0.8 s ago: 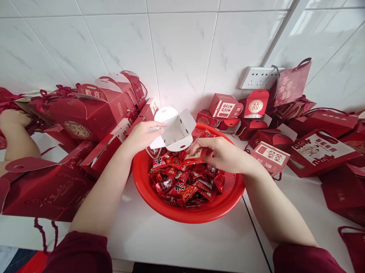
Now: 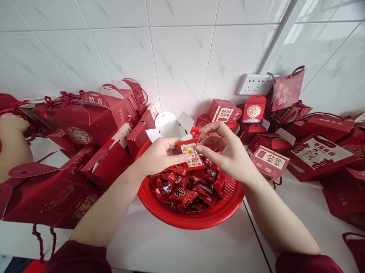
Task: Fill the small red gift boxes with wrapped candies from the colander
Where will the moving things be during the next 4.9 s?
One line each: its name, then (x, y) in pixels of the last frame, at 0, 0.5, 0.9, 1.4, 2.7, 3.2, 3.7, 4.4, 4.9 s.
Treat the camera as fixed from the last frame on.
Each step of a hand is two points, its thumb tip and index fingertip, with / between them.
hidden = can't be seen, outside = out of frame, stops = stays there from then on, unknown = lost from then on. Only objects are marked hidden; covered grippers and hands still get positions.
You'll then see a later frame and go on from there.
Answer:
small red gift box with cream rope handle: (170, 130) (170, 130) (170, 130) (170, 130) (177, 141) (177, 145) (177, 135) (181, 134) (181, 133)
red and white flower-print candy packet: (191, 151) (194, 148) (191, 149) (192, 151) (179, 137) hidden hidden hidden hidden
left hand: (194, 157)/(196, 147) (191, 148)/(193, 146) (193, 157)/(194, 150) (192, 154)/(193, 151) (172, 152)/(177, 133) (168, 159)/(171, 137) (169, 148)/(172, 125) (175, 146)/(174, 121) (176, 145)/(174, 122)
right hand: (197, 152)/(199, 138) (197, 152)/(200, 136) (197, 154)/(196, 134) (197, 157)/(194, 136) (183, 132)/(178, 133) unknown

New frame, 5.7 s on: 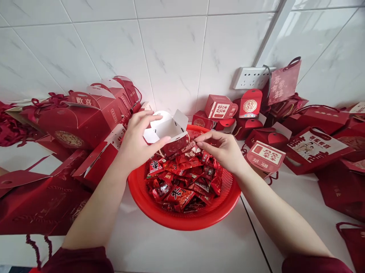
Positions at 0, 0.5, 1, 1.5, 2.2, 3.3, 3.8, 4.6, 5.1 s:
dark red candy with white label: (192, 146) (182, 141) (187, 147) (191, 143) (190, 144) (182, 130) hidden hidden hidden
left hand: (168, 139)/(163, 122) (189, 148)/(192, 150) (189, 149)/(188, 150) (183, 143)/(182, 149) (187, 151)/(189, 147) (166, 147)/(168, 125) (167, 146)/(164, 130) (161, 137)/(161, 129) (159, 135)/(159, 134)
right hand: (197, 143)/(197, 142) (193, 168)/(186, 171) (194, 147)/(198, 152) (200, 138)/(202, 145) (200, 140)/(202, 145) (183, 134)/(181, 128) (166, 135)/(165, 137) (187, 143)/(170, 148) (197, 183)/(196, 192)

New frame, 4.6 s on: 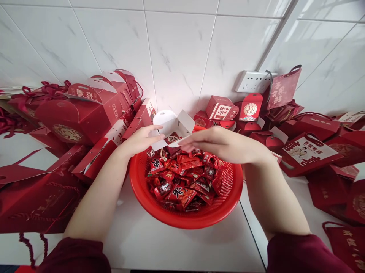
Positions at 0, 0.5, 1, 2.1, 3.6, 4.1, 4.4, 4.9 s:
small red gift box with cream rope handle: (173, 133) (182, 137) stops
left hand: (165, 135)/(163, 127) (164, 133)/(164, 132) (187, 200)/(189, 197) (181, 187)/(194, 186) (187, 165)/(188, 164) (191, 154)/(197, 152) (197, 156)/(196, 156) (197, 154)/(193, 159)
right hand: (194, 144)/(177, 148) (200, 183)/(198, 191) (202, 191)/(207, 201) (203, 170)/(213, 177) (205, 219)/(199, 215) (201, 150)/(200, 145) (200, 153)/(199, 144) (214, 153)/(207, 161)

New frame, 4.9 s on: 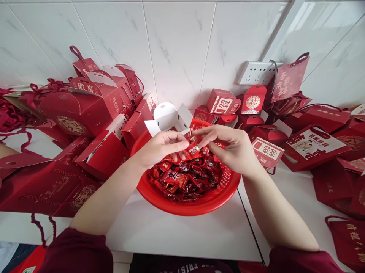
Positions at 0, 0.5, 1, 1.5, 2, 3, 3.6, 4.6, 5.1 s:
small red gift box with cream rope handle: (171, 124) (171, 124) (167, 127) (170, 128) (174, 127) (185, 138) (189, 144) (188, 145) (190, 147)
small red wrapped candy: (192, 141) (194, 140) (184, 118) hidden hidden hidden hidden hidden hidden
left hand: (192, 143)/(188, 148) (189, 142)/(187, 145) (159, 127)/(160, 124) (154, 127)/(162, 123) (156, 122)/(162, 117) (179, 133)/(173, 124) (185, 145)/(187, 130) (181, 151)/(189, 138) (183, 145)/(190, 134)
right hand: (209, 143)/(201, 149) (194, 148)/(191, 134) (181, 118)/(180, 118) (161, 133)/(161, 127) (206, 126)/(198, 127) (207, 138)/(202, 141) (201, 137)/(201, 137) (191, 154)/(188, 134) (194, 152)/(187, 132)

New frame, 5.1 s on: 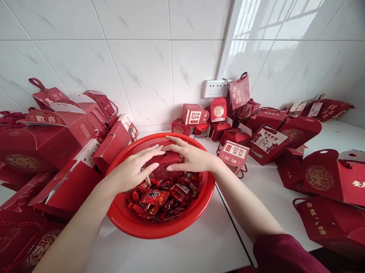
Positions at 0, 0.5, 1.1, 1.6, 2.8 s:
small red gift box with cream rope handle: (165, 165) (166, 165) (162, 170) outside (107, 213)
left hand: (158, 165)/(165, 152) (158, 166)/(160, 145) (159, 176)/(162, 156) outside (91, 238)/(98, 202)
right hand: (169, 170)/(162, 151) (174, 161)/(161, 148) (175, 168)/(164, 156) (183, 157)/(175, 145) (171, 243)/(143, 149)

